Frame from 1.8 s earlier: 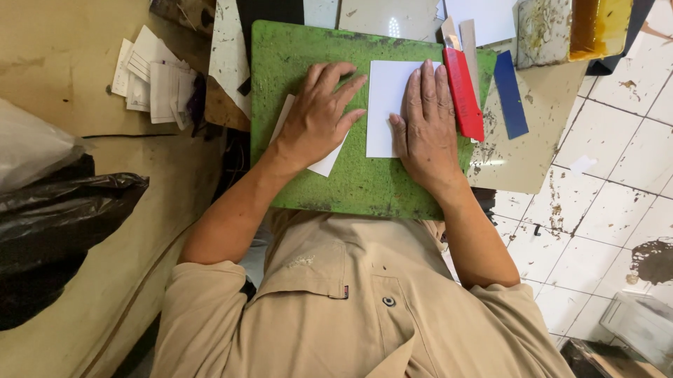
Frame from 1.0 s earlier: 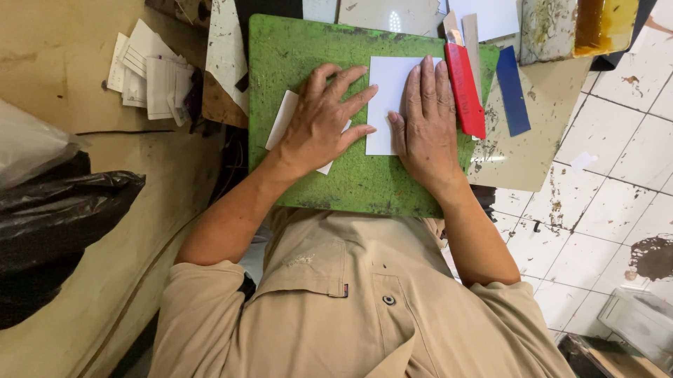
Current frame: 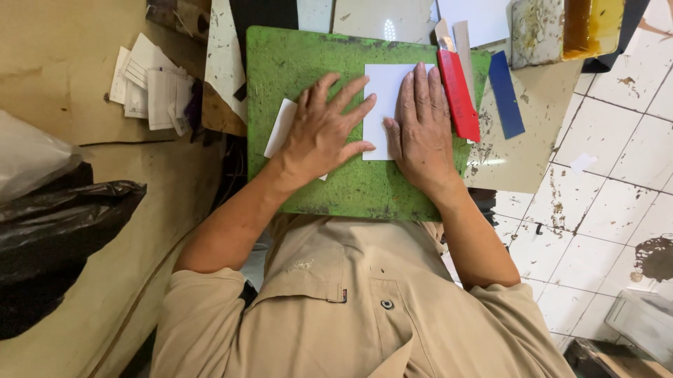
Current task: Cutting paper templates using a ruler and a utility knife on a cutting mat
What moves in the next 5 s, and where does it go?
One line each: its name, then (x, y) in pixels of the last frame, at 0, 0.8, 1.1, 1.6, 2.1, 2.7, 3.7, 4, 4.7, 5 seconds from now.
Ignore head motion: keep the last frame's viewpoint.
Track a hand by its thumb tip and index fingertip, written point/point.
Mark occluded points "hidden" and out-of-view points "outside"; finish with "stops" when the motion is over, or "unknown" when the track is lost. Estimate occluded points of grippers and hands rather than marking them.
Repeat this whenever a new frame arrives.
left hand: (370, 149)/(373, 94) (369, 145)/(400, 87) (370, 123)/(406, 82) (370, 141)/(406, 77) (368, 145)/(405, 83) (370, 123)/(387, 69) (396, 148)/(426, 93) (395, 147)/(425, 92) (393, 144)/(421, 92) (392, 144)/(417, 93)
right hand: (386, 117)/(408, 75) (414, 97)/(430, 67) (419, 99)/(427, 75) (416, 134)/(424, 110) (416, 129)/(424, 104) (407, 137)/(424, 69) (413, 144)/(424, 70) (411, 148)/(428, 49) (410, 180)/(419, 142) (405, 149)/(418, 135)

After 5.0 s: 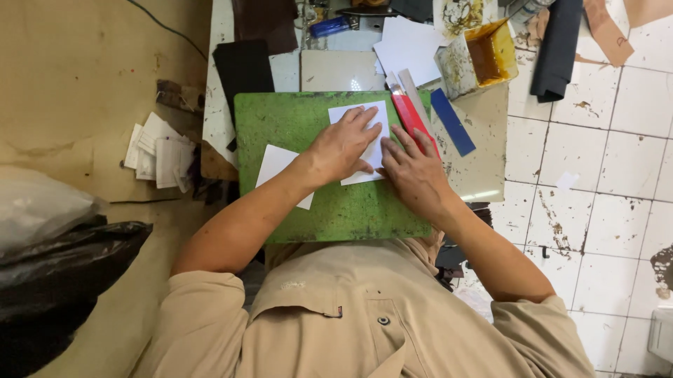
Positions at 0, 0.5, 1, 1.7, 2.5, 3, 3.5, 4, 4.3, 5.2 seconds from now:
small white paper template: (286, 176) (295, 177) (363, 150) stops
left hand: (365, 171)/(377, 127) (300, 184)/(263, 158) (378, 138)/(379, 116) (380, 148)/(370, 119) (353, 167)/(354, 116) (353, 168)/(353, 119) (352, 167)/(353, 119) (352, 167)/(353, 118) (352, 168)/(352, 119) (348, 155)/(359, 139)
right hand: (376, 173)/(385, 160) (374, 169)/(373, 148) (380, 153)/(387, 125) (382, 157)/(381, 139) stops

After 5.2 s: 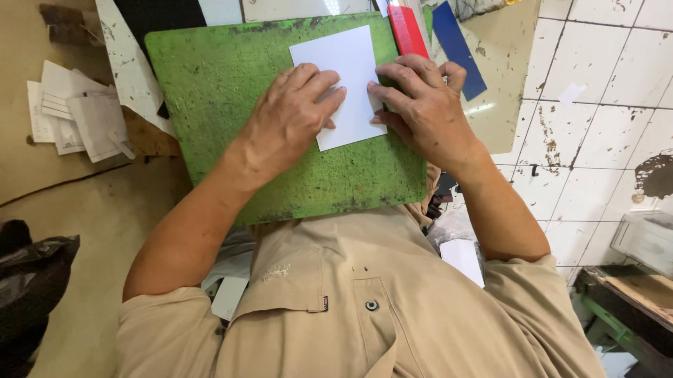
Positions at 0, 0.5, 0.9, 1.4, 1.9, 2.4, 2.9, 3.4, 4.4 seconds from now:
red utility knife: (407, 33) (407, 33) (407, 35) (451, 82) (375, 155) stops
steel ruler: (421, 19) (421, 19) (421, 19) (412, 58) (370, 86) stops
left hand: (325, 115)/(338, 94) (362, 126)/(352, 94) (361, 125)/(367, 78) (359, 125)/(365, 76) (359, 123)/(356, 61) (362, 123)/(365, 61) stops
right hand: (369, 112)/(372, 88) (379, 107)/(384, 71) (416, 71)/(435, 41) (421, 108)/(430, 115) (384, 159)/(391, 136) stops

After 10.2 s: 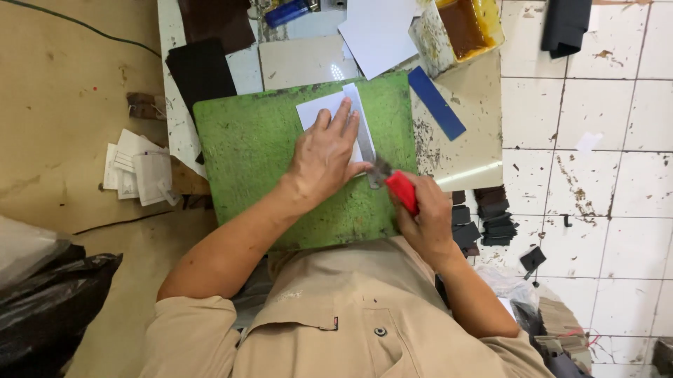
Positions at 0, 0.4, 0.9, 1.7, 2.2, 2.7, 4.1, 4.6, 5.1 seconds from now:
red utility knife: (399, 186) (383, 128) (369, 116) (389, 190) (412, 180) (370, 112) (408, 120) (410, 158) (390, 148)
thin white paper strip: hidden hidden hidden hidden hidden hidden (393, 116) (391, 224) hidden
left hand: (370, 170)/(355, 117) (372, 171)/(354, 117) (365, 157)/(355, 116) (373, 173)/(359, 113) (372, 172)/(356, 117) (361, 155)/(354, 117) (370, 172)/(354, 116) (369, 175)/(353, 115) (367, 177)/(343, 123)
right hand: (395, 194)/(397, 170) (382, 155)/(392, 113) (371, 142)/(374, 102) (390, 226)/(395, 187) (409, 209)/(414, 168) (372, 140)/(375, 103) (400, 152)/(411, 138) (379, 195)/(401, 180) (370, 177)/(393, 160)

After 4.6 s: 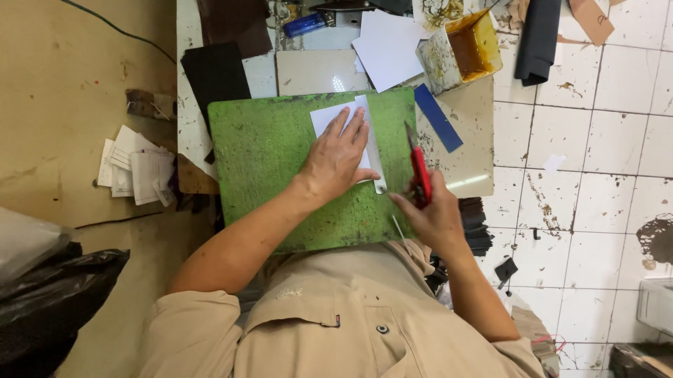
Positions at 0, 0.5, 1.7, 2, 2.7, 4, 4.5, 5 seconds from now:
small white paper template: (346, 152) (346, 152) (346, 152) (346, 152) (346, 152) (352, 154) (318, 151) (325, 152)
larger white paper sheet: (343, 142) (343, 142) (343, 142) (343, 142) (343, 142) (350, 144) (322, 147) (329, 148)
red utility knife: (419, 167) (399, 157) (419, 128) (426, 127) (425, 91) (412, 122) (398, 129) (381, 133)
steel ruler: (372, 144) (369, 144) (396, 127) (411, 128) (407, 86) (393, 127) (384, 121) (377, 111)
left hand: (378, 182)/(367, 125) (376, 184)/(357, 132) (375, 182)/(357, 131) (378, 169)/(355, 135) (304, 255)/(294, 275) (331, 143)/(301, 120) (299, 163)/(298, 160) (296, 165)/(297, 162)
right hand: (388, 201)/(409, 187) (379, 183)/(401, 168) (407, 158)/(423, 140) (418, 163)/(425, 145) (409, 111)/(422, 101) (388, 150)/(398, 139) (390, 149)/(407, 139) (347, 149)/(363, 141)

